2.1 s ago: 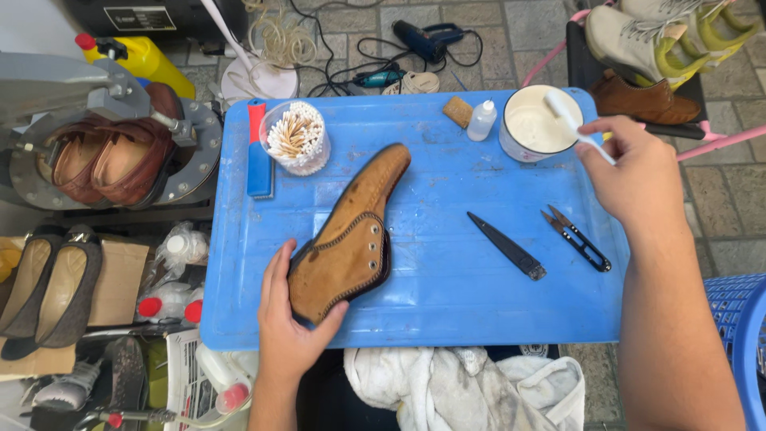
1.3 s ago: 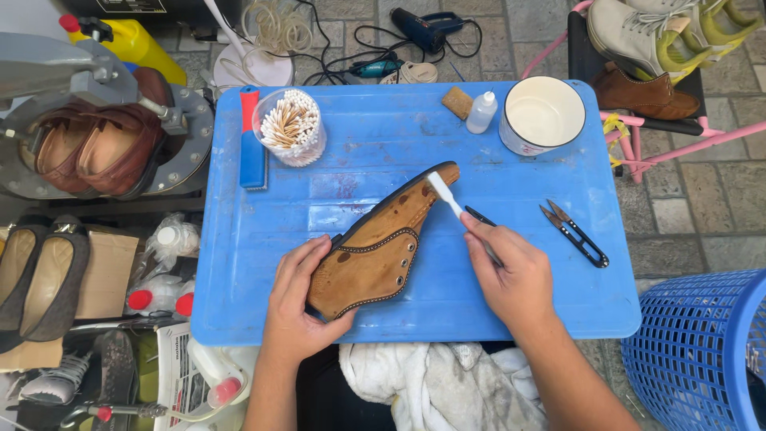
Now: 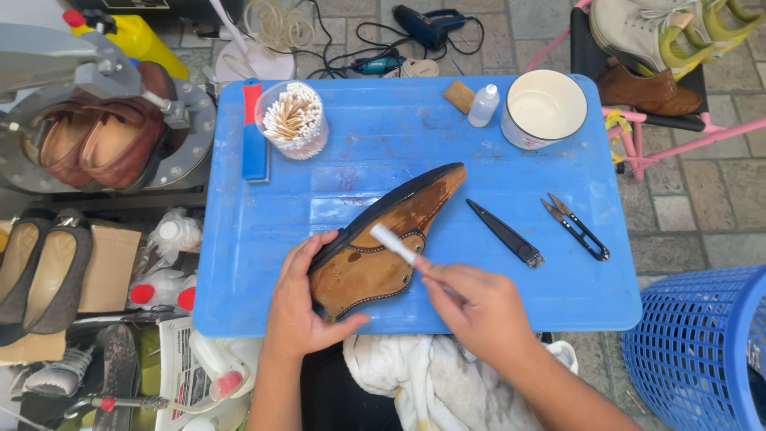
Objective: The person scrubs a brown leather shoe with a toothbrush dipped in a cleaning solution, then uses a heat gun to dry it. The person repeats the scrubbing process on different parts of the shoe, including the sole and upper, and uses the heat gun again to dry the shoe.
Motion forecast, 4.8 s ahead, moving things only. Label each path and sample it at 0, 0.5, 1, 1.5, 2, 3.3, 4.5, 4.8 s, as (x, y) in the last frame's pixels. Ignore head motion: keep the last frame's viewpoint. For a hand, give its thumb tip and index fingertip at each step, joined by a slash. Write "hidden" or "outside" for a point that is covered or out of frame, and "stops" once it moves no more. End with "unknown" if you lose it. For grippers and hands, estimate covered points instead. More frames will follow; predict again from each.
tan leather shoe with black sole: (382, 245) (386, 247) (385, 249) (400, 243) (399, 243) (389, 246) (386, 232) (386, 233)
white toothbrush: (419, 262) (587, 123) (537, 188) (432, 272) (450, 254) (435, 258) (473, 241) (470, 242)
left hand: (364, 311)/(316, 237) (321, 278)/(329, 251) (329, 273)/(340, 242) (351, 271)/(352, 239) (355, 272)/(353, 240) unknown
right hand: (443, 275)/(440, 260) (581, 129)/(589, 120) (549, 203)/(548, 181) (452, 285)/(445, 268) (460, 279)/(454, 258) (445, 279)/(442, 258) (474, 254)/(475, 240) (470, 255)/(471, 240)

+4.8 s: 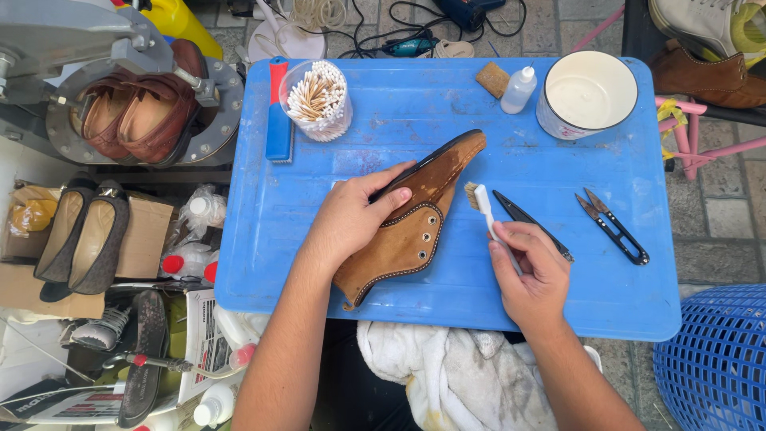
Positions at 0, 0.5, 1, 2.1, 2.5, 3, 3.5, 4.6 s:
tan leather shoe with black sole: (407, 218) (416, 215) (413, 221) (411, 225) (409, 225) (418, 222) (424, 212) (430, 217)
white toothbrush: (494, 231) (488, 224) (492, 199) (488, 203) (585, 132) (610, 109) (514, 212) (474, 227)
left hand: (410, 193)/(412, 162) (426, 217)/(412, 162) (408, 196)/(413, 170) (400, 192)/(411, 179) (393, 200)/(402, 180) (387, 261)/(378, 210) (400, 256)/(380, 212) (405, 266)/(397, 218)
right hand: (493, 245)/(495, 230) (492, 239)/(491, 224) (494, 211)/(494, 200) (489, 216)/(489, 208) (583, 157)/(588, 155) (624, 107)/(630, 102) (528, 222)/(524, 207) (482, 248)/(479, 237)

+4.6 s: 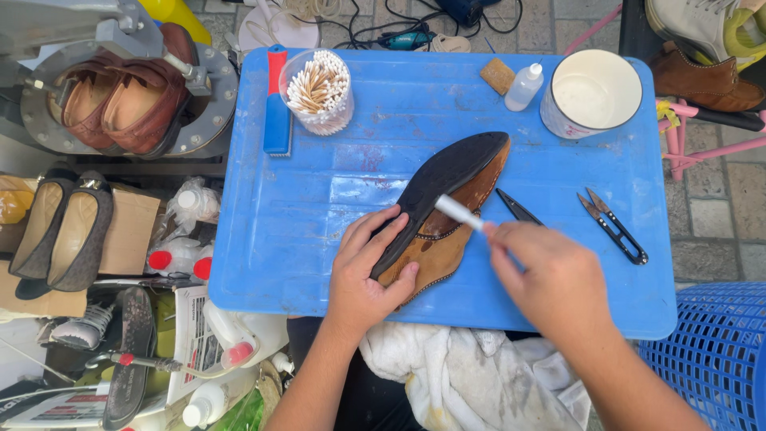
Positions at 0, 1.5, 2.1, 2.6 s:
white toothbrush: (485, 227) (465, 257) (466, 257) (505, 216)
left hand: (413, 266)/(405, 217) (413, 268)/(406, 218) (410, 257)/(404, 216) (385, 237)/(391, 210)
right hand: (493, 249)/(490, 237) (484, 265)/(482, 250) (477, 264)/(478, 253) (497, 234)/(500, 227)

